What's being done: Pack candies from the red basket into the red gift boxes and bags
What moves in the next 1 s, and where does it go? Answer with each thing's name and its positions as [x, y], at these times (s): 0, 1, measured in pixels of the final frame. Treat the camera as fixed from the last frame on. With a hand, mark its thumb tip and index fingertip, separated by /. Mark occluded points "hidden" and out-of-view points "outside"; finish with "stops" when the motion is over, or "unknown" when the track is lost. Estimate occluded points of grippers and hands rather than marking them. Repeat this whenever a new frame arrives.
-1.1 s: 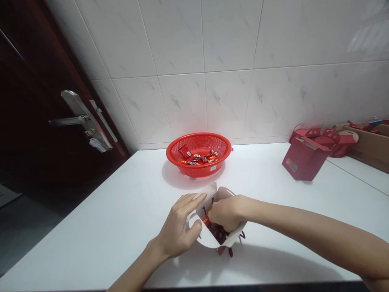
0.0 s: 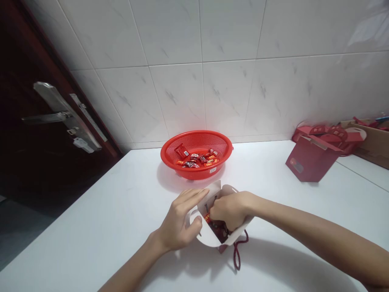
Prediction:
open red gift box with cord handles: [218, 220] [222, 227]
right hand: [231, 227]/[231, 229] [235, 237]/[235, 238]

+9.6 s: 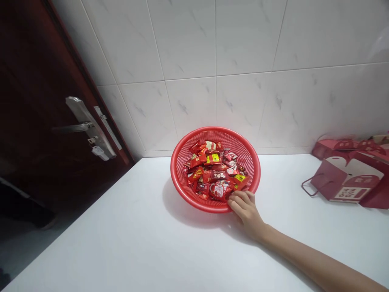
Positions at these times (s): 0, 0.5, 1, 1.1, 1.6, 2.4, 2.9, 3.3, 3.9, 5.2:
right hand: [235, 204]/[225, 205] [234, 210]/[225, 212] [233, 212]/[225, 214] [233, 212]/[225, 214] [235, 208]/[226, 211] [234, 211]/[224, 212] [232, 211]/[222, 212] [228, 215]/[222, 212] [234, 212]/[222, 211] [232, 212]/[222, 211]

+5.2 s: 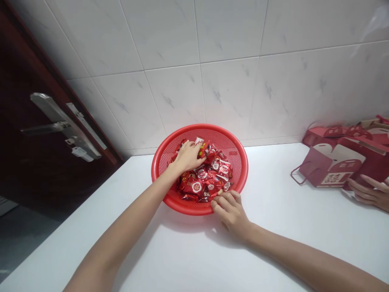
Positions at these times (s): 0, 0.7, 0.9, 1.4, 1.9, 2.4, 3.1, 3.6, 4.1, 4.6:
left hand: [204, 157]/[202, 147] [210, 198]/[208, 199] [203, 193]/[204, 192] [186, 180]/[192, 182] [194, 201]/[204, 197] [199, 162]/[199, 158] [202, 189]/[207, 193] [206, 202]/[215, 200] [206, 171]/[218, 163] [206, 166]/[209, 160]
right hand: [219, 207]/[209, 206] [215, 212]/[208, 209] [214, 215]/[208, 210] [219, 211]/[209, 211] [214, 215]/[207, 212] [219, 209]/[208, 209] stops

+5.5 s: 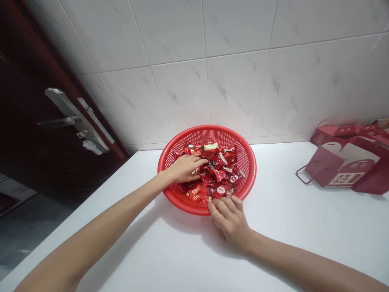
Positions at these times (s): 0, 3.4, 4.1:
red plastic basket: [207, 170] [206, 161] [208, 161]
right hand: [217, 213]/[206, 206] [221, 179]/[214, 176] [218, 182]/[213, 172]

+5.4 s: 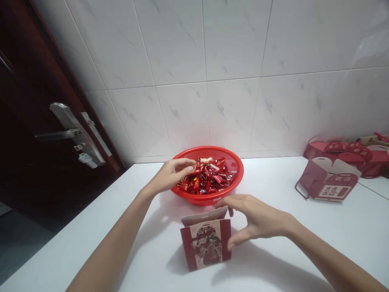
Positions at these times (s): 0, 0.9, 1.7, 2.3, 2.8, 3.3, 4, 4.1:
red candy packet with white pattern: hidden [207, 153] [213, 152] [215, 151] [213, 153] [213, 153] stops
left hand: [196, 168]/[198, 167] [195, 152]/[198, 155] [196, 168]/[195, 169] [200, 162]/[199, 161] [196, 172]/[201, 172] [201, 174]/[200, 175] [196, 177]/[190, 177] [195, 180]/[190, 179]
right hand: [226, 246]/[220, 215] [207, 157]/[208, 155] [215, 156]/[218, 154] [217, 155]/[219, 153] [215, 157]/[217, 155] stops

